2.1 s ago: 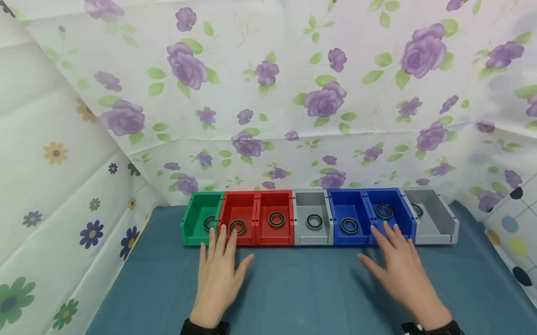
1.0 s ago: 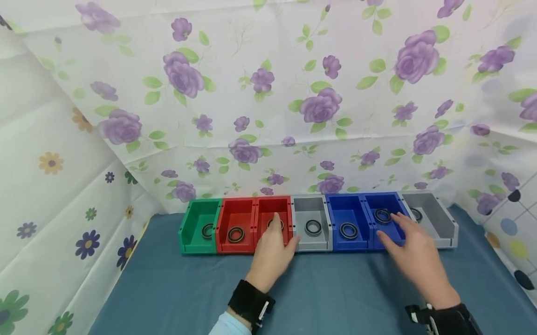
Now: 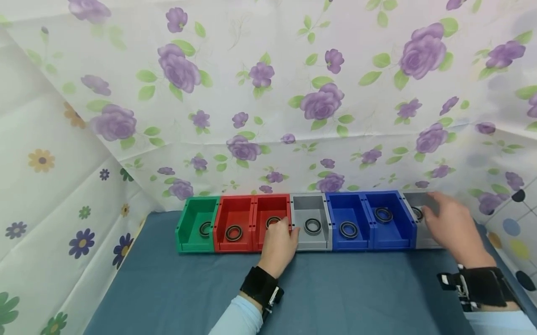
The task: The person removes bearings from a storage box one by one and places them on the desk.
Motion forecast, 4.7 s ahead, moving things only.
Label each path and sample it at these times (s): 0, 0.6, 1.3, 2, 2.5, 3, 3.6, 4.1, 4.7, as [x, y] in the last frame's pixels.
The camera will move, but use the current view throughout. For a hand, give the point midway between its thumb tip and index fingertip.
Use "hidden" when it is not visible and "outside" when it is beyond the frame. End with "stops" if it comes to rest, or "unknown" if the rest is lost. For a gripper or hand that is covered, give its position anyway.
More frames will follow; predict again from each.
black and silver ball bearing: [415, 214] [415, 214] [417, 211] [418, 214] [417, 216] [418, 218] [423, 222] [435, 215] [446, 230]
right hand: [418, 198] [415, 202] [408, 209] [406, 213] [406, 213] [412, 216] [411, 224] [418, 215] [433, 227]

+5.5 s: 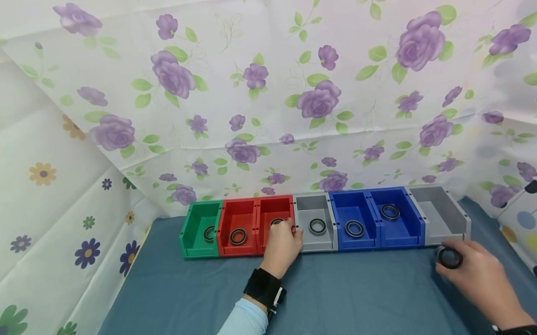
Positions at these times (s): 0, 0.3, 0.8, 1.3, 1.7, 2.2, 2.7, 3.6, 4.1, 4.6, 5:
right hand: [433, 255] [433, 259] [431, 259] [430, 259] [431, 258] [421, 243] [390, 210] [379, 206] stops

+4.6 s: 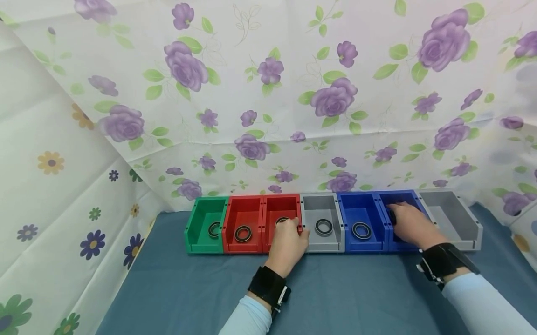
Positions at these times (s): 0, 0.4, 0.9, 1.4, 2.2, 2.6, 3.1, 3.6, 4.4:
black and silver ball bearing: [393, 216] [392, 217] [392, 218] [393, 221] [401, 223] [411, 218] [418, 220] [423, 225] [434, 262]
right hand: [384, 212] [385, 212] [386, 215] [386, 219] [391, 220] [398, 215] [402, 217] [409, 220] [418, 256]

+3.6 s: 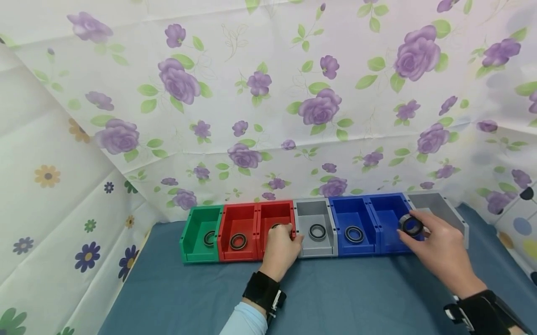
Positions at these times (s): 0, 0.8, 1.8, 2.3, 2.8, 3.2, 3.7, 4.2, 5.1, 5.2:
black and silver ball bearing: [411, 225] [423, 261] [417, 270] stops
right hand: [398, 221] [409, 256] [404, 267] [404, 267] [402, 256] [380, 229] [346, 212] [337, 216] [338, 225] [338, 226]

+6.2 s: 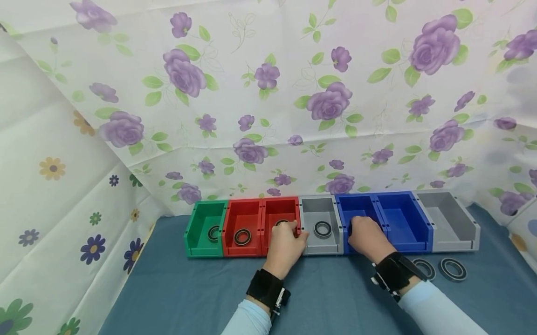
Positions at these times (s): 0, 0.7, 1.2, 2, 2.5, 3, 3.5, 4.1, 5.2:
black and silver ball bearing: [351, 229] [353, 227] [364, 218] [378, 223] [388, 247] [386, 263] stops
right hand: [346, 231] [344, 227] [351, 215] [364, 222] [373, 243] [373, 258] [372, 262] [372, 262] [368, 258]

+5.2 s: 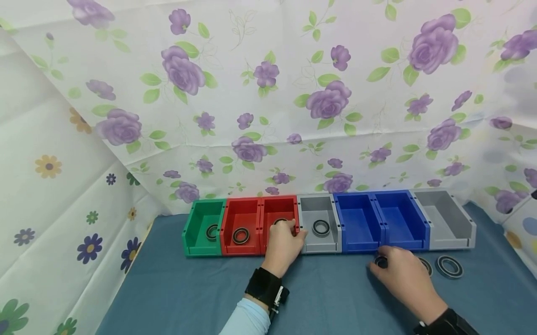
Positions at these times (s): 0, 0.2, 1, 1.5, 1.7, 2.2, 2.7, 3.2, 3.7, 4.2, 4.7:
right hand: [366, 257] [361, 247] [316, 224] [305, 223] [303, 224] [306, 228] [307, 231] [306, 232] [308, 232] [304, 224] [316, 218]

